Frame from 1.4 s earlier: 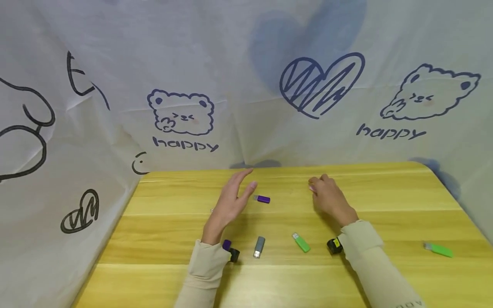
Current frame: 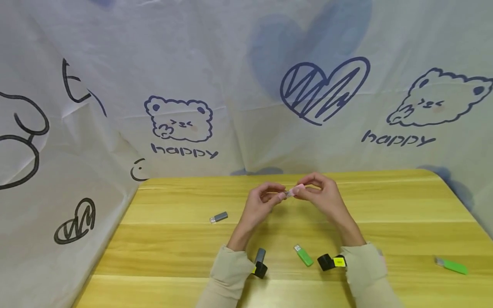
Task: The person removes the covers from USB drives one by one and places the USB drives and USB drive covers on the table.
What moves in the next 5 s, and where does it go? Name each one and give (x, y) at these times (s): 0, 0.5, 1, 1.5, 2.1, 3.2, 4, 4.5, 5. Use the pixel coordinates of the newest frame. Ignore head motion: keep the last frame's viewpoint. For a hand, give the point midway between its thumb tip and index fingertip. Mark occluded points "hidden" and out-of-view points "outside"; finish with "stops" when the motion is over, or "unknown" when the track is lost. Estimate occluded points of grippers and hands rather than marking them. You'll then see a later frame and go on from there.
pink USB drive: (295, 190) (285, 196) (286, 198) (285, 199) (283, 199) (286, 202) (295, 190) stops
clear USB cover: (287, 194) (279, 195) (280, 195) (279, 195) (277, 196) (268, 189) (262, 189) (263, 191) (267, 194)
left hand: (281, 189) (278, 190) (278, 189) (277, 191) (276, 190) (268, 183) (259, 185) (260, 188) (264, 191)
right hand: (293, 184) (284, 192) (281, 194) (279, 196) (278, 196) (283, 198) (291, 184) stops

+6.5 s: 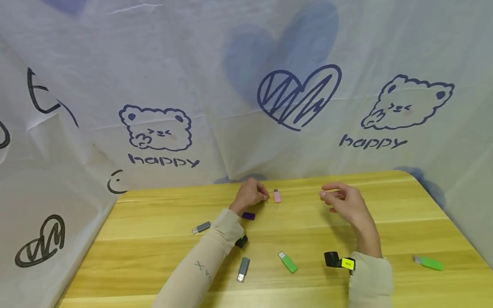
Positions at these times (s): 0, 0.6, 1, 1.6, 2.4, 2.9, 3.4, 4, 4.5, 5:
purple USB drive: (248, 216) (248, 216) (248, 216) (248, 216) (243, 215) (254, 209) (263, 206) (256, 201) (254, 203) (252, 203)
clear USB cover: (240, 214) (240, 214) (240, 214) (240, 214) (238, 216) (247, 208) (256, 203) (251, 198) (249, 201) (247, 201)
left hand: (265, 194) (252, 185) (236, 187) (223, 190) (216, 189) (222, 189) (233, 191) (247, 193) stops
right hand: (315, 188) (301, 192) (283, 195) (249, 205) (244, 213) (249, 208) (258, 203) (253, 200) (251, 201) (249, 202)

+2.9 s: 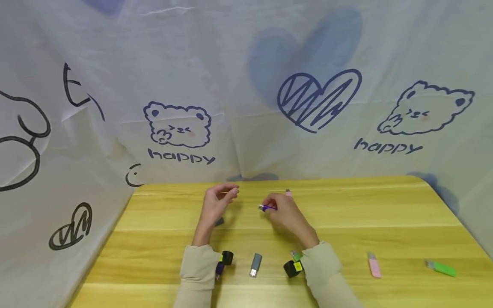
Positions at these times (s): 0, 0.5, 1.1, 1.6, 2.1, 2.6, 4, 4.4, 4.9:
purple USB drive: (268, 208) (277, 204) (271, 199) (269, 201) (267, 201) (270, 203) (264, 197) stops
clear USB cover: (261, 206) (271, 202) (267, 196) (264, 199) (262, 199) (243, 193) (236, 194) (237, 194) (238, 198)
left hand: (236, 186) (248, 189) (262, 191) (262, 194) (259, 193) (241, 187) (236, 189) (236, 190) (237, 193)
right hand: (262, 206) (272, 202) (268, 198) (265, 199) (263, 200) (268, 199) (263, 192) stops

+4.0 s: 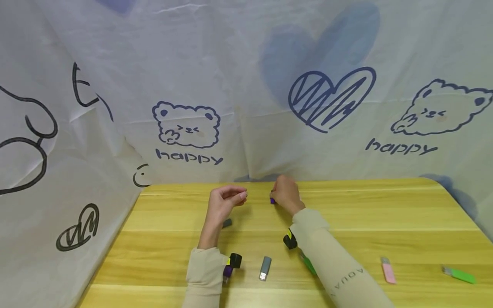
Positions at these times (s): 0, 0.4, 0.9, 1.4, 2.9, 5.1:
clear USB cover: (245, 195) (246, 195) (247, 199) (256, 201) (259, 200) (262, 201)
left hand: (245, 190) (244, 191) (246, 194) (254, 197) (257, 190) (244, 193)
right hand: (272, 193) (272, 192) (275, 192) (297, 201) (320, 194) unknown

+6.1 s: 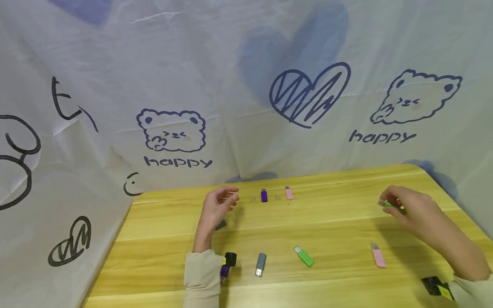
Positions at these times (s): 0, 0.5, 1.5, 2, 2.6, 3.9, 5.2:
green USB drive: (390, 205) (331, 184) (283, 193) (275, 198) (274, 200) (306, 187) (310, 191)
clear USB cover: (382, 203) (326, 183) (278, 188) (269, 192) (268, 194) (246, 187) (250, 190)
left hand: (237, 192) (240, 190) (259, 189) (264, 188) (265, 189) (244, 185) (248, 188)
right hand: (372, 203) (321, 186) (277, 189) (269, 192) (268, 194) (300, 181) (305, 185)

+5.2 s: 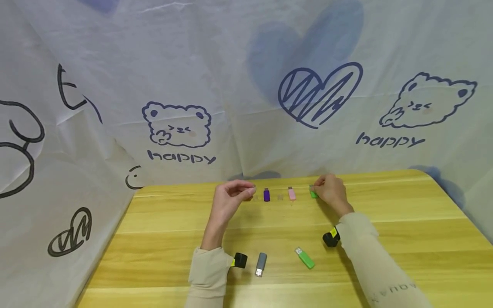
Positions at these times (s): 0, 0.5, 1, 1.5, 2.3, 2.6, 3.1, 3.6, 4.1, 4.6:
clear USB cover: (254, 189) (267, 194) (295, 195) (303, 193) stops
left hand: (252, 187) (263, 191) (293, 189) (300, 189) (301, 189) (302, 186) (299, 193) (284, 189) (277, 186) (273, 185)
right hand: (309, 186) (326, 185) (351, 193) (366, 198) (372, 204) (370, 204) (364, 205) (355, 209) (358, 229) (361, 245)

